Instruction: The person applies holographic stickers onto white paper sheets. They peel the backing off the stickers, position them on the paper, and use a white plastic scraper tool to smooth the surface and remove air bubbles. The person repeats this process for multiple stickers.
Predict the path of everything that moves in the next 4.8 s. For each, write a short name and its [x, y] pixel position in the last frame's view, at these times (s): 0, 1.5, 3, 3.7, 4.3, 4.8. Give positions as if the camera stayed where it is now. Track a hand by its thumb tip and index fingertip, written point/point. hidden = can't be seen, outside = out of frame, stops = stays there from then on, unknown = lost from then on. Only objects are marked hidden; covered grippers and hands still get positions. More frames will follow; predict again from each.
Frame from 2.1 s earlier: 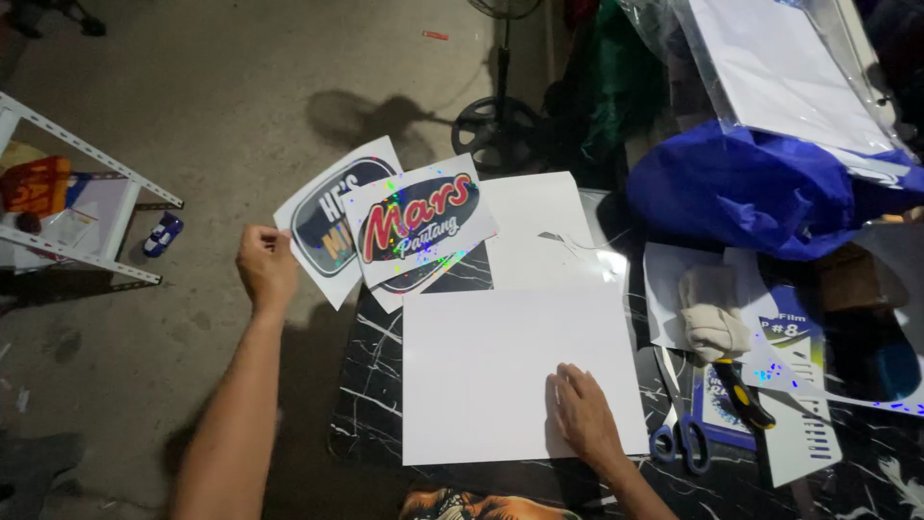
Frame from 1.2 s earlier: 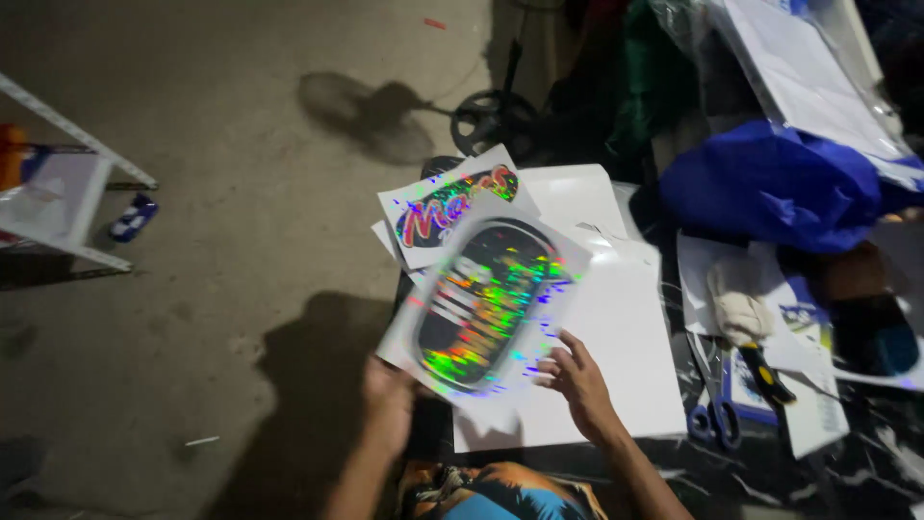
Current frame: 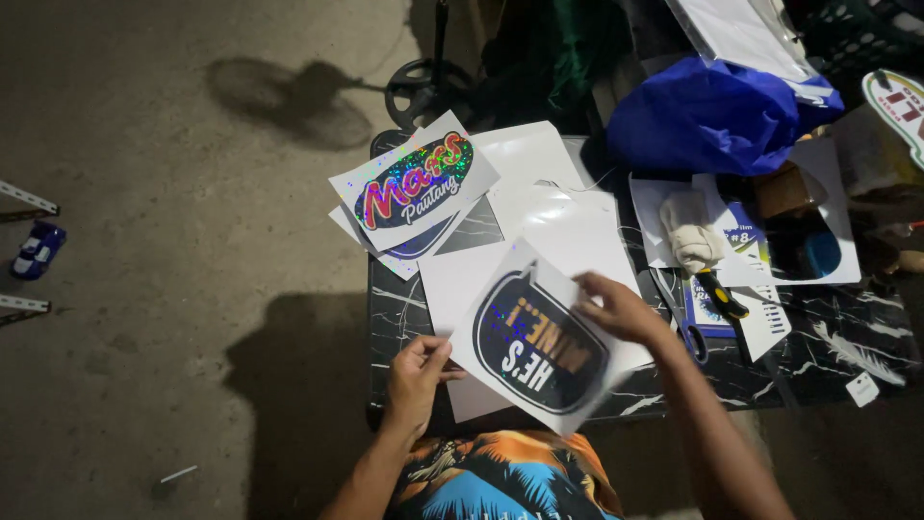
"HE'S MINE..!" holographic sticker: [540, 339] [509, 315] stops
left hand: [449, 347]/[456, 346] [486, 354]/[489, 353] stops
right hand: [579, 313]/[570, 293] [500, 359]/[497, 348] stops

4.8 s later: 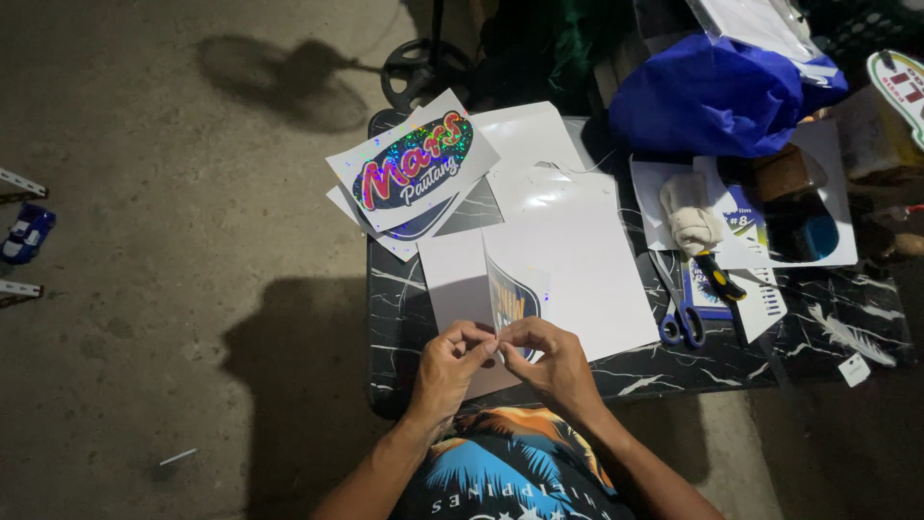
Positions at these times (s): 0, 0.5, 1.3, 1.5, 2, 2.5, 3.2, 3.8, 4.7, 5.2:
"HE'S MINE..!" holographic sticker: [510, 303] [509, 303] [511, 297] [514, 296] [525, 290] [528, 285] [531, 282] [537, 279] stops
left hand: [493, 344]/[493, 343] [495, 344]/[496, 345] [499, 340]/[497, 339] [501, 336]/[499, 335] [512, 331]/[511, 331] [513, 326]/[512, 325] [513, 324]/[514, 322] [515, 324]/[512, 319] [517, 322]/[517, 320] [525, 319]/[525, 320]
right hand: [504, 349]/[500, 337] [507, 349]/[503, 338] [513, 343]/[509, 334] [516, 340]/[512, 331] [526, 330]/[524, 324] [528, 328]/[522, 325] [531, 320]/[526, 320] [530, 329]/[531, 314] [538, 325]/[539, 315] [538, 320]/[534, 317]

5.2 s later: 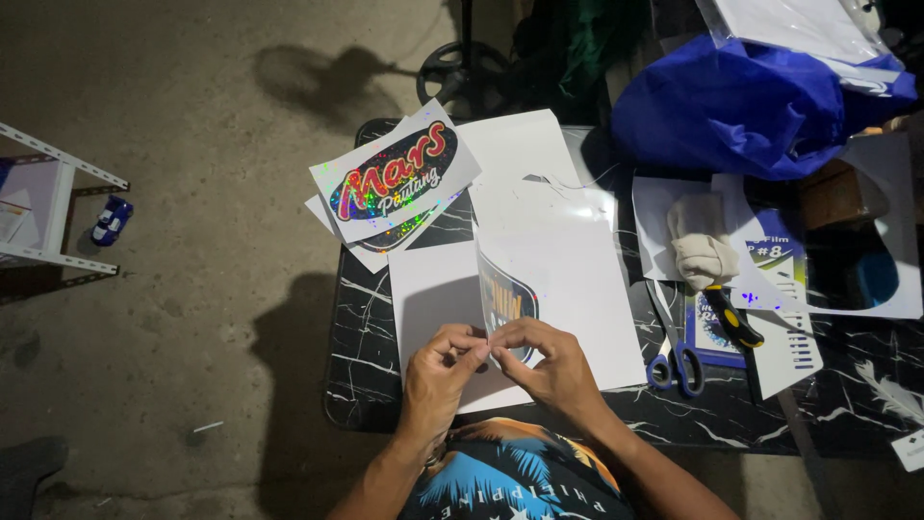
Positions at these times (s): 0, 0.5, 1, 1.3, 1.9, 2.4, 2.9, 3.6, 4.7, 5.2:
"HE'S MINE..!" holographic sticker: [504, 303] [504, 300] [504, 300] [504, 300] [451, 279] [445, 314] [445, 317] [443, 316] stops
left hand: [485, 350]/[488, 350] [487, 350]/[489, 348] [488, 350]/[490, 348] [490, 352]/[492, 349] [465, 361]/[460, 352] [508, 350]/[503, 347] [513, 348]/[506, 347] [501, 346]/[496, 347] [495, 325]/[488, 326] [509, 309]/[499, 309]
right hand: [498, 353]/[495, 349] [500, 351]/[496, 345] [500, 351]/[496, 347] [500, 350]/[499, 345] [482, 351]/[475, 335] [527, 351]/[527, 332] [522, 340]/[520, 337] [511, 328]/[514, 310] [515, 305]/[512, 290] [515, 306]/[513, 290]

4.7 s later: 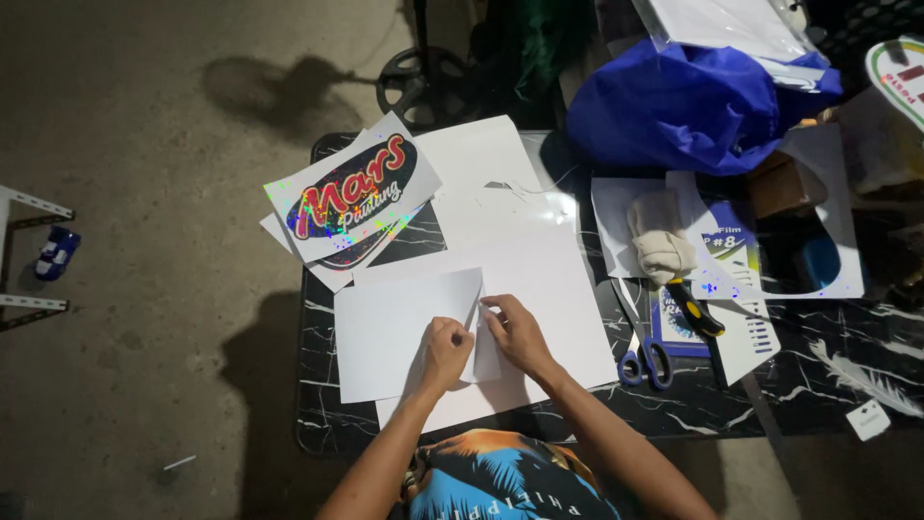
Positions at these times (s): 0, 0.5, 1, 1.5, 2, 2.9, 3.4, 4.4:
"HE'S MINE..!" holographic sticker: [411, 334] [410, 334] [412, 338] [411, 340] [408, 341] [404, 344] [424, 346] [435, 349]
left hand: [470, 335]/[463, 337] [482, 319]/[472, 320] [462, 318]/[456, 324] [460, 327]/[462, 309] [463, 346]/[459, 307] [468, 344]/[458, 298] [472, 366]/[483, 350] [381, 315]/[379, 319]
right hand: [487, 316]/[484, 301] [488, 316]/[485, 299] [490, 317]/[488, 304] [491, 315]/[492, 301] [473, 332]/[463, 293] [497, 418]/[475, 378] [539, 337]/[538, 299] [468, 288]/[479, 302]

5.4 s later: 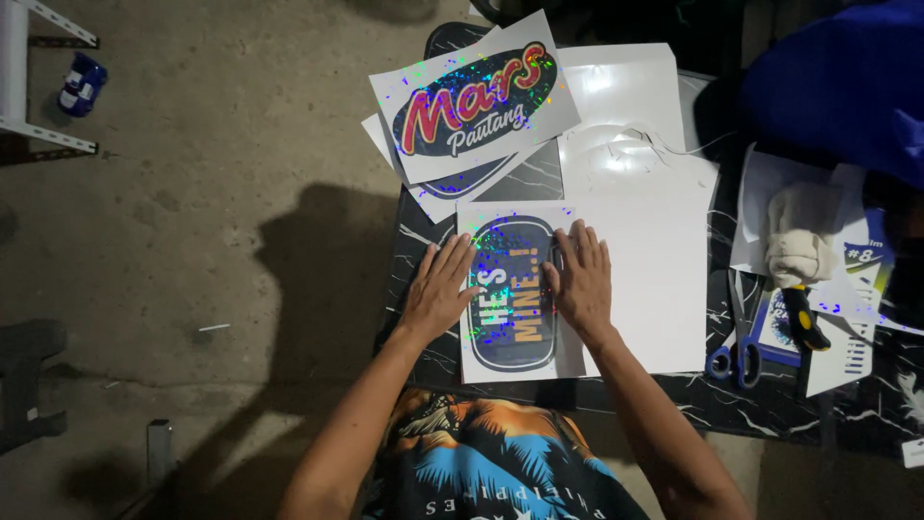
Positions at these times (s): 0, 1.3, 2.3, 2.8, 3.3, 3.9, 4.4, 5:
left hand: [476, 291]/[473, 246] [465, 286]/[464, 244] [464, 288]/[464, 246] [466, 290]/[457, 251] [478, 296]/[476, 261] [489, 286]/[488, 245] [468, 306]/[468, 267] [467, 307]/[468, 267]
right hand: [548, 265]/[561, 232] [548, 265]/[564, 231] [547, 266]/[561, 233] [559, 266]/[584, 233] [551, 283]/[570, 249] [525, 273]/[541, 232] [557, 276]/[575, 238] [557, 277]/[574, 240]

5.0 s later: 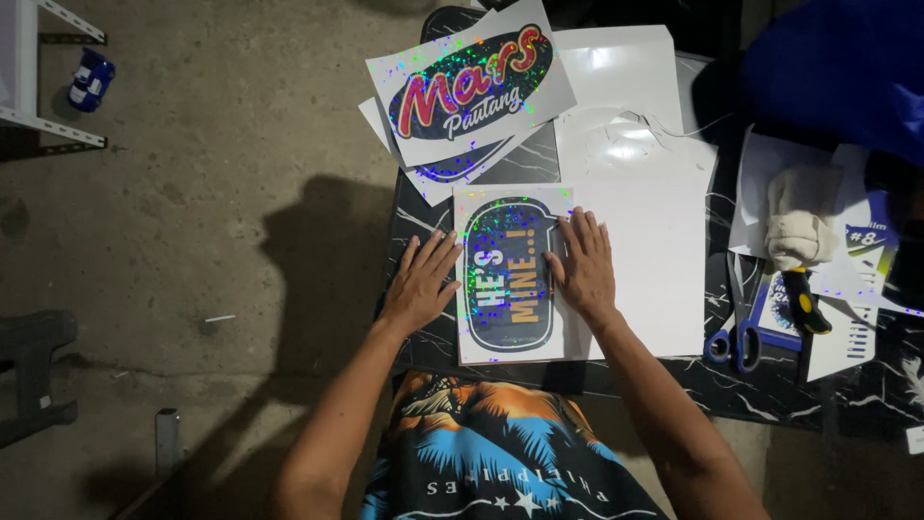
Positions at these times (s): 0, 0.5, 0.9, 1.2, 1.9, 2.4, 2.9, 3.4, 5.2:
"HE'S MINE..!" holographic sticker: [515, 273] [516, 275] [514, 277] [514, 277] [514, 277] [514, 277] [514, 277] [513, 291] [551, 297]
large white paper sheet: [580, 269] [580, 269] [580, 269] [580, 269] [580, 269] [580, 269] [583, 275] [584, 293] [484, 269]
white slotted plastic scraper: [843, 332] [843, 332] [843, 332] [843, 332] [843, 332] [843, 332] [843, 332] [843, 332] outside
left hand: [458, 284]/[459, 243] [460, 284]/[460, 243] [462, 286]/[460, 242] [460, 285]/[459, 240] [475, 250]/[479, 204] [475, 253]/[477, 205] [469, 280]/[455, 254] [467, 241]/[474, 233] [586, 381]/[600, 366]
right hand: [548, 254]/[565, 217] [548, 254]/[565, 218] [537, 251]/[558, 213] [474, 250]/[486, 204] [528, 245]/[540, 203] [533, 239]/[547, 200] [651, 282]/[671, 278] [708, 300]/[716, 290] outside

